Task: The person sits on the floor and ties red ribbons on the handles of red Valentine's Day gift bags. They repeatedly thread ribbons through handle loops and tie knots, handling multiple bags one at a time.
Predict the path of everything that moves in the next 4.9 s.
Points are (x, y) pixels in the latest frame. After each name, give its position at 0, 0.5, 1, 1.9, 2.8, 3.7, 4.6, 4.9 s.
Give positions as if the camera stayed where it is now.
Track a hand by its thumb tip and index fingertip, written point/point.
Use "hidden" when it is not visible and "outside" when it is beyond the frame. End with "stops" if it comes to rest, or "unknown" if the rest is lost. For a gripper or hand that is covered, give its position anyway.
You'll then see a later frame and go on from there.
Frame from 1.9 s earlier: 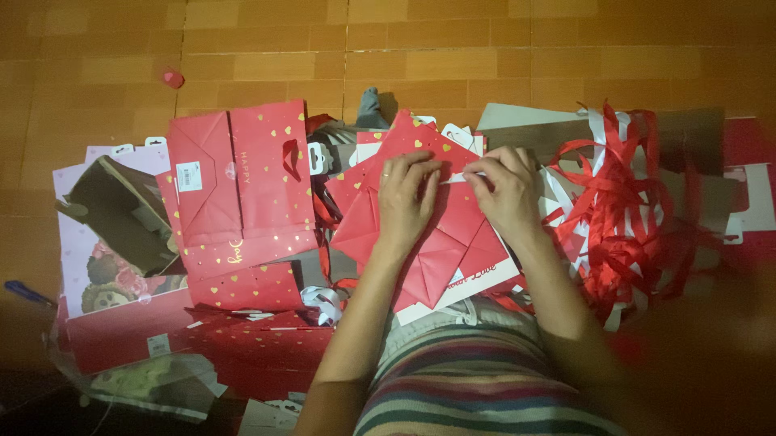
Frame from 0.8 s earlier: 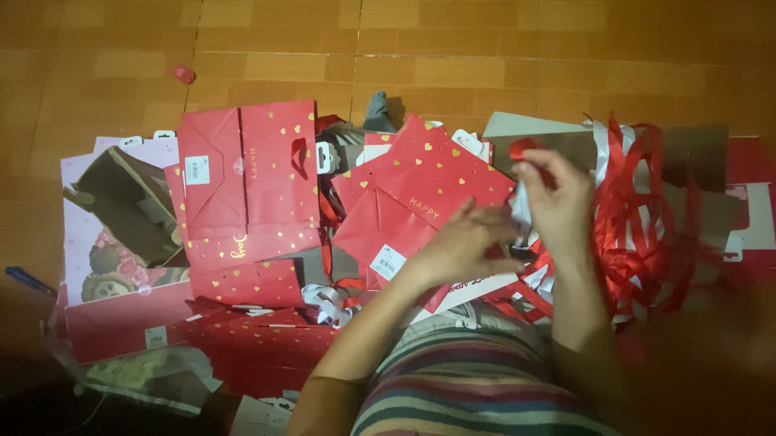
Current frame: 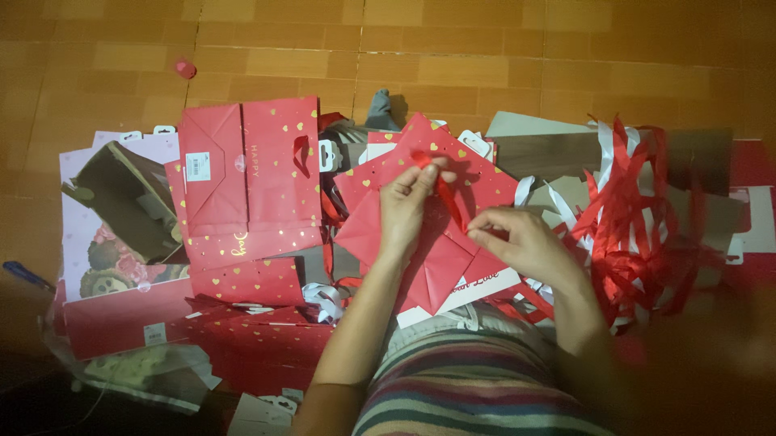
red gift bag with gold hearts: (422, 206) (422, 206) (418, 203) (398, 200) (413, 189) stops
red satin ribbon: (446, 194) (463, 198) (492, 180) (469, 241) (467, 230) stops
left hand: (433, 167)/(445, 162) (436, 176)/(451, 174) (497, 238)/(483, 188) (487, 189)/(455, 164) (467, 201)/(463, 200) (466, 211)/(468, 206) (468, 204)/(467, 196) (465, 203)/(463, 202)
right hand: (474, 234)/(475, 232) (490, 203)/(485, 194) (495, 179)/(500, 178) (477, 226)/(483, 223) (484, 198)/(482, 192) (478, 205)/(482, 204) stops

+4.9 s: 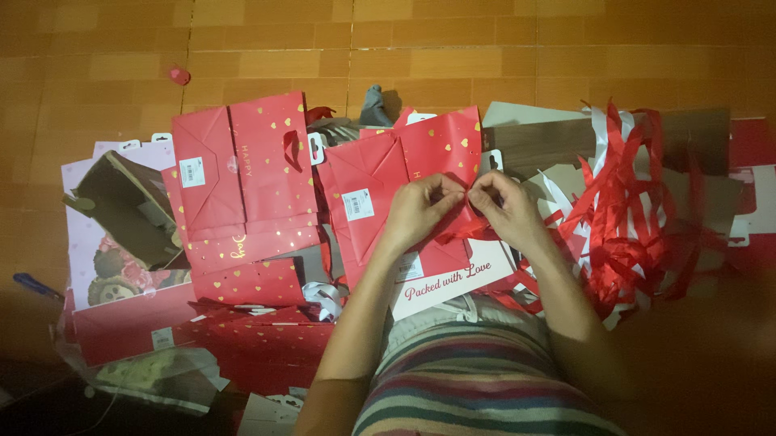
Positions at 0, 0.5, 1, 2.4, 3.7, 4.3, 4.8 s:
red satin ribbon: (464, 225) (454, 183) (417, 157) (456, 178) (442, 186) (461, 169) (468, 161)
left hand: (458, 196)/(456, 195) (429, 168)/(428, 171) (357, 122)/(360, 124) (452, 154)/(450, 152) (431, 141)/(441, 129) (449, 149)/(458, 143) (459, 164)/(452, 147)
right hand: (470, 192)/(475, 193) (466, 198)/(481, 194) (470, 196)/(482, 197) (474, 167)/(476, 141) (489, 147)/(484, 142) (547, 132)/(540, 125) (539, 137)/(535, 129)

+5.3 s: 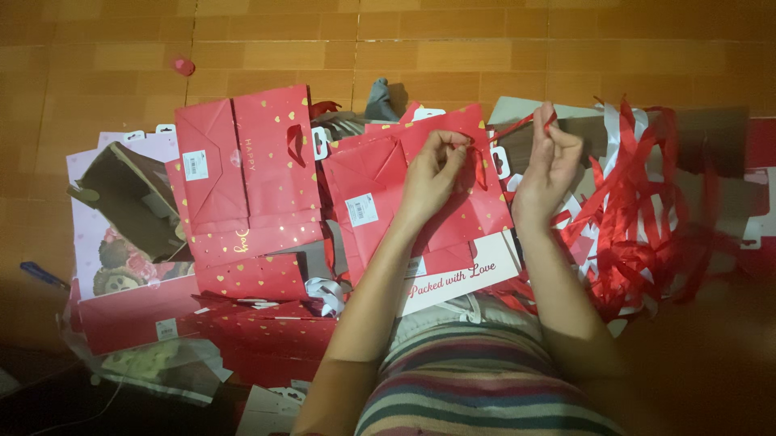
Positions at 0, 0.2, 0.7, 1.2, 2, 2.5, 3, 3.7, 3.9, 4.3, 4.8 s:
red gift bag with gold hearts: (416, 184) (415, 184) (414, 185) (417, 191) (417, 151) (416, 150) (414, 152) (419, 151) stops
red satin ribbon: (479, 160) (480, 160) (479, 167) (482, 180) hidden hidden hidden hidden hidden hidden hidden
red satin ribbon: hidden hidden hidden hidden hidden hidden hidden (475, 199) (476, 199) (481, 196) (451, 152)
left hand: (462, 146)/(464, 143) (462, 148)/(465, 144) (463, 149)/(467, 145) (453, 156)/(457, 149) (489, 190)/(470, 132) (469, 174)/(456, 174) (455, 171)/(448, 168) (460, 176)/(461, 170) (458, 177)/(462, 171) (460, 179)/(459, 180) (421, 133)/(424, 136)
right hand: (548, 141)/(547, 132) (541, 142)/(542, 133) (486, 164)/(491, 144) (492, 167)/(489, 162) (494, 188)/(497, 191) (592, 153)/(593, 146) (553, 157)/(556, 154) (475, 182)/(480, 179) (473, 185)/(484, 185) (486, 170)/(483, 178) (484, 172)/(490, 160)

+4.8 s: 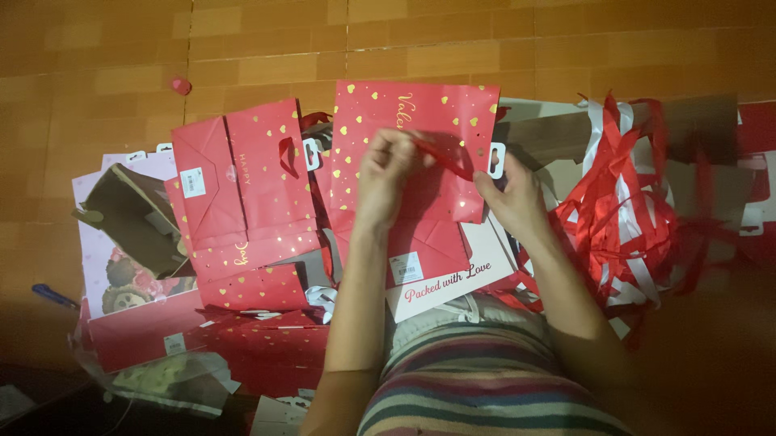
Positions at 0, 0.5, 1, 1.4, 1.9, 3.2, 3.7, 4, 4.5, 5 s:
red satin ribbon: (441, 157) (420, 164) (445, 173) (450, 169) (451, 169) (455, 170) (454, 170) (454, 169) (462, 161) (474, 155)
left hand: (410, 140)/(414, 143) (404, 119)/(407, 117) (439, 130)/(444, 119) (462, 145)/(462, 141) (460, 145)/(462, 139) (464, 140)/(463, 138) (465, 138)/(461, 140) (467, 138)/(459, 127) (463, 150)/(455, 119) (463, 148)/(464, 131)
right hand: (477, 175)/(483, 162) (477, 175)/(484, 153) (478, 175)/(484, 149) (477, 177)/(486, 135) (475, 180)/(483, 136) (491, 167)/(482, 138) (482, 151)/(477, 130) (483, 153)/(485, 143) (523, 136)/(521, 134) (561, 130)/(559, 129)

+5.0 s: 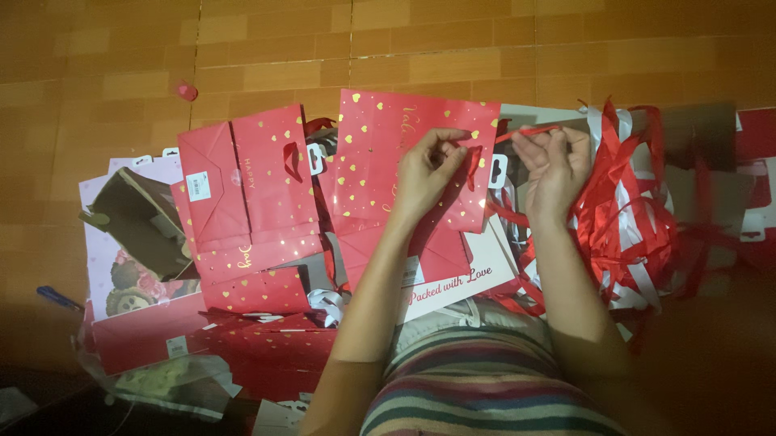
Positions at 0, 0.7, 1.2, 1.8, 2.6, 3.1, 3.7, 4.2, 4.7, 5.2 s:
red gift bag with gold hearts: (416, 160) (415, 159) (414, 161) (418, 163) (499, 132) (488, 134) (527, 126) stops
red satin ribbon: (475, 157) (477, 159) (475, 168) (476, 170) (563, 141) (550, 151) (587, 145) hidden hidden hidden
red satin ribbon: hidden hidden hidden hidden hidden hidden (620, 127) (484, 147) (464, 147) (477, 171)
left hand: (464, 150)/(464, 133) (461, 149)/(463, 136) (459, 150)/(462, 137) (460, 149)/(464, 139) (455, 148)/(457, 139) (465, 158)/(458, 137) (480, 147)/(481, 137) (492, 157)/(501, 159) (472, 150)/(492, 145) (484, 172)/(489, 173)
right hand: (562, 132)/(559, 131) (536, 144)/(542, 125) (482, 173)/(497, 141) (495, 173)/(497, 164) (583, 150)/(591, 129) (612, 157)/(656, 125) (631, 145)/(630, 124) (509, 165)/(504, 147) (489, 174)/(485, 161) (496, 166)/(496, 155)

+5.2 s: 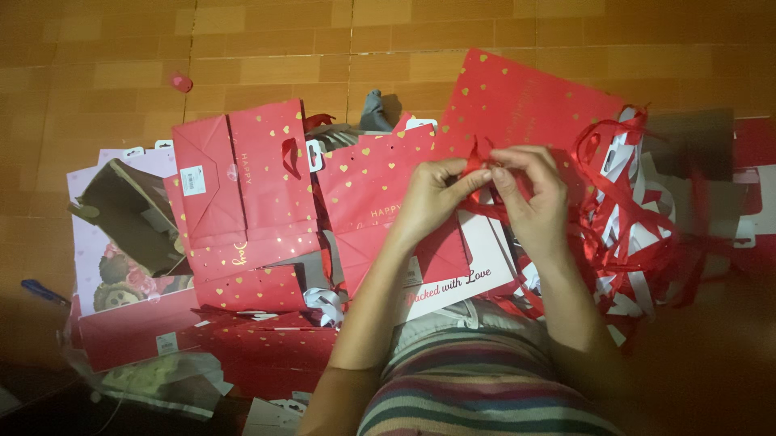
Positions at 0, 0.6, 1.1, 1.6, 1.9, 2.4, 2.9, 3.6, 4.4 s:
red gift bag with gold hearts: (390, 212) (390, 212) (390, 212) (390, 212) (390, 212) (390, 212) (390, 212) (390, 212) (414, 199)
red satin ribbon: (478, 172) (478, 184) (472, 187) (467, 215) (473, 218) (475, 220) (476, 219) (435, 211) (463, 198)
left hand: (485, 174)/(490, 175) (474, 185)/(478, 180) (463, 174)/(462, 174) (447, 176)/(451, 169) (444, 182)/(456, 161) (452, 180)/(456, 169) (447, 175)/(449, 171) (380, 164)/(379, 128) (461, 175)/(466, 171)
right hand: (498, 168)/(498, 157) (503, 172)/(502, 169) (493, 173)/(490, 171) (490, 178)/(496, 173) (506, 170)/(513, 166) (515, 166)/(521, 160) (505, 171)/(508, 165) (476, 185)/(480, 178) (523, 163)/(525, 158)

